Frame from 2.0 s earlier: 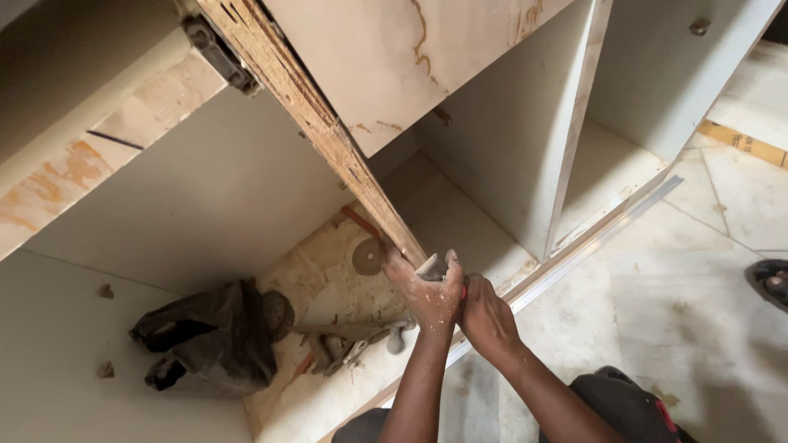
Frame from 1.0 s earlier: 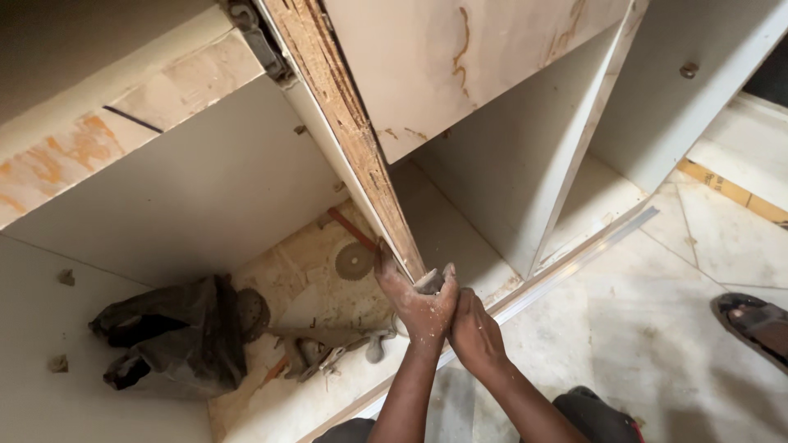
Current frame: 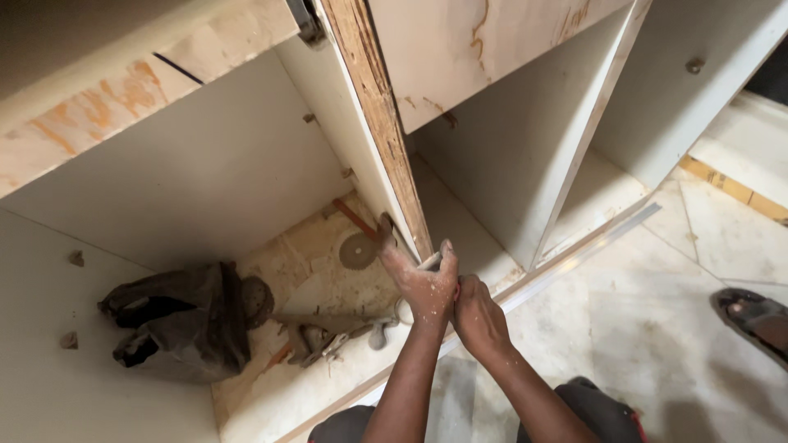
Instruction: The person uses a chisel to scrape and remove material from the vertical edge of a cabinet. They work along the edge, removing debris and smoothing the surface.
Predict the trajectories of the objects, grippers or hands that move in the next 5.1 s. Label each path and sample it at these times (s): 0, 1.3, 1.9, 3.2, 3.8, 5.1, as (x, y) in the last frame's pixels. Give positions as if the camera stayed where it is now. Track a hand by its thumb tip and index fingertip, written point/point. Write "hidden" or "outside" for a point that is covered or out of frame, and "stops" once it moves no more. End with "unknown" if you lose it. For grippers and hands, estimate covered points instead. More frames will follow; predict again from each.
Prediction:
chisel with red and blue handle: (449, 283) (449, 282) (446, 273) (453, 265) (445, 253) (447, 255)
left hand: (445, 246)/(386, 223) (457, 254)/(389, 226) (450, 240)/(384, 211) (450, 222)/(383, 189) (448, 205)/(381, 179) (450, 209)/(386, 178)
right hand: (449, 300)/(462, 288) (452, 299)/(460, 285) (446, 297)/(461, 277) (455, 291)/(458, 270) (445, 276)/(449, 265) (453, 284)/(455, 266)

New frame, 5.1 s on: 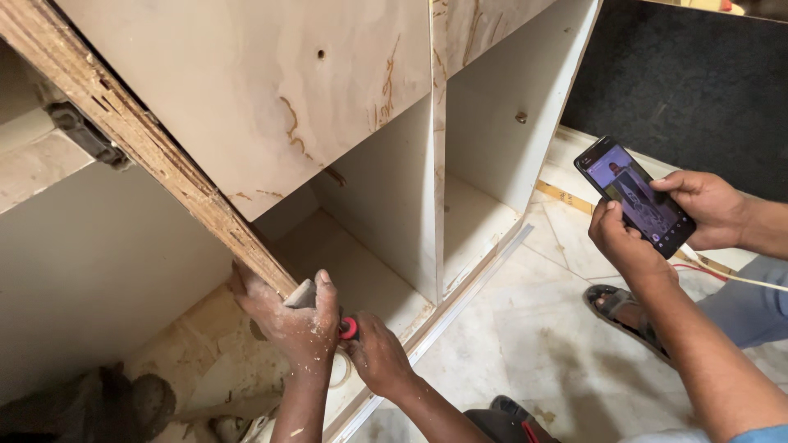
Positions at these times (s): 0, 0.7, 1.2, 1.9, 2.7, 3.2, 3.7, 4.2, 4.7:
chisel with red and blue handle: (335, 322) (342, 320) (341, 320) (330, 320) (329, 317) (328, 310) (326, 313) (326, 305) (331, 310)
left hand: (324, 279)/(247, 265) (337, 282)/(258, 268) (332, 289)/(273, 287) (314, 282)/(225, 264) (307, 275)/(211, 257) (308, 270)/(211, 253) (305, 265)/(203, 246) (306, 259)/(207, 244) (322, 258)/(238, 246)
right hand: (353, 347)/(352, 327) (352, 343)/(353, 327) (352, 341)/(348, 327) (343, 342)/(343, 322) (348, 335)/(348, 307) (347, 335)/(346, 319) (344, 333)/(345, 313) (343, 329)/(347, 303) (341, 342)/(352, 322)

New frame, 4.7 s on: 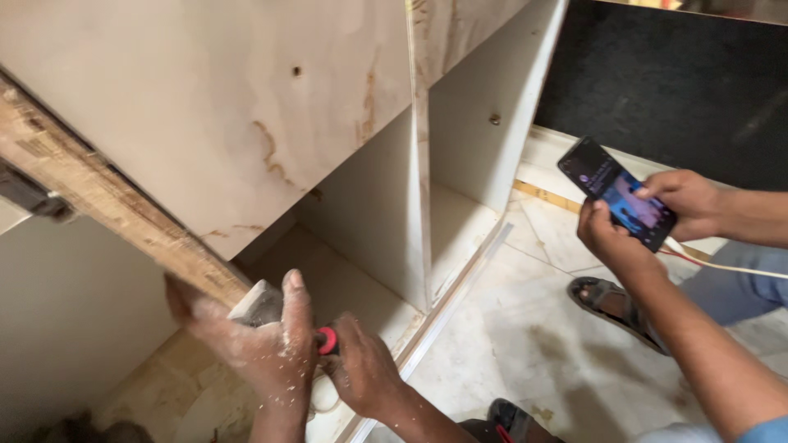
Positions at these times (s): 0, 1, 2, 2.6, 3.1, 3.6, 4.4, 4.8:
chisel with red and blue handle: (308, 332) (424, 373) (270, 322) (259, 325) (261, 322) (263, 319) stops
left hand: (294, 281)/(197, 280) (201, 287)/(152, 295) (228, 280)/(129, 260) (217, 279)/(124, 258) (215, 291)/(101, 262) (212, 280)/(110, 250) (209, 289)/(80, 254) (209, 286)/(81, 251)
right hand: (321, 362)/(331, 339) (411, 420)/(423, 379) (256, 392)/(253, 359) (243, 393)/(240, 357) (228, 394)/(234, 356) (231, 387)/(232, 355) (245, 389)/(245, 357) (246, 386)/(250, 353)

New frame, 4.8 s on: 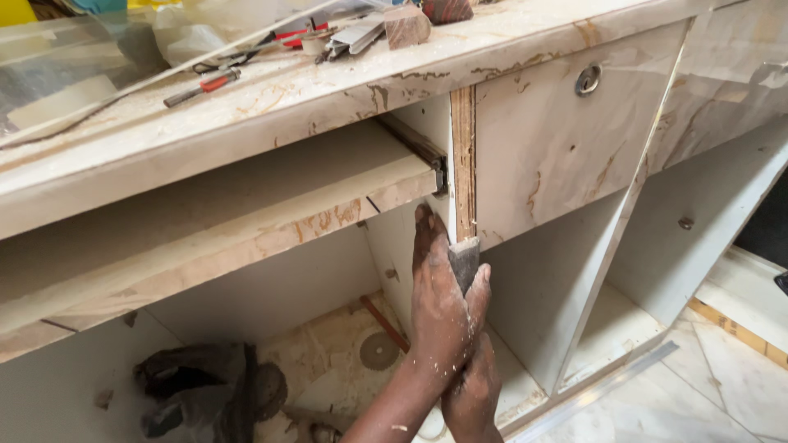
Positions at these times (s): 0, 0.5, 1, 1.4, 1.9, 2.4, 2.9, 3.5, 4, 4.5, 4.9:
chisel with red and blue handle: (469, 313) (471, 306) (489, 307) (527, 176) (251, 81) (235, 65) (240, 82) stops
long white edge banding strip: (179, 68) (179, 68) (179, 68) (179, 68) (179, 68) (18, 101) outside (562, 373) (560, 441) outside outside
left hand: (484, 270)/(437, 226) (485, 261)/(437, 225) (500, 280)/(446, 223) (252, 386)/(201, 369) outside outside unknown
right hand: (445, 352)/(460, 329) (449, 341)/(465, 319) (471, 332)/(494, 312) (537, 216)/(525, 156) (178, 75)/(144, 40) (139, 77)/(115, 33) (97, 20)/outside (422, 386)/(392, 377) outside outside outside

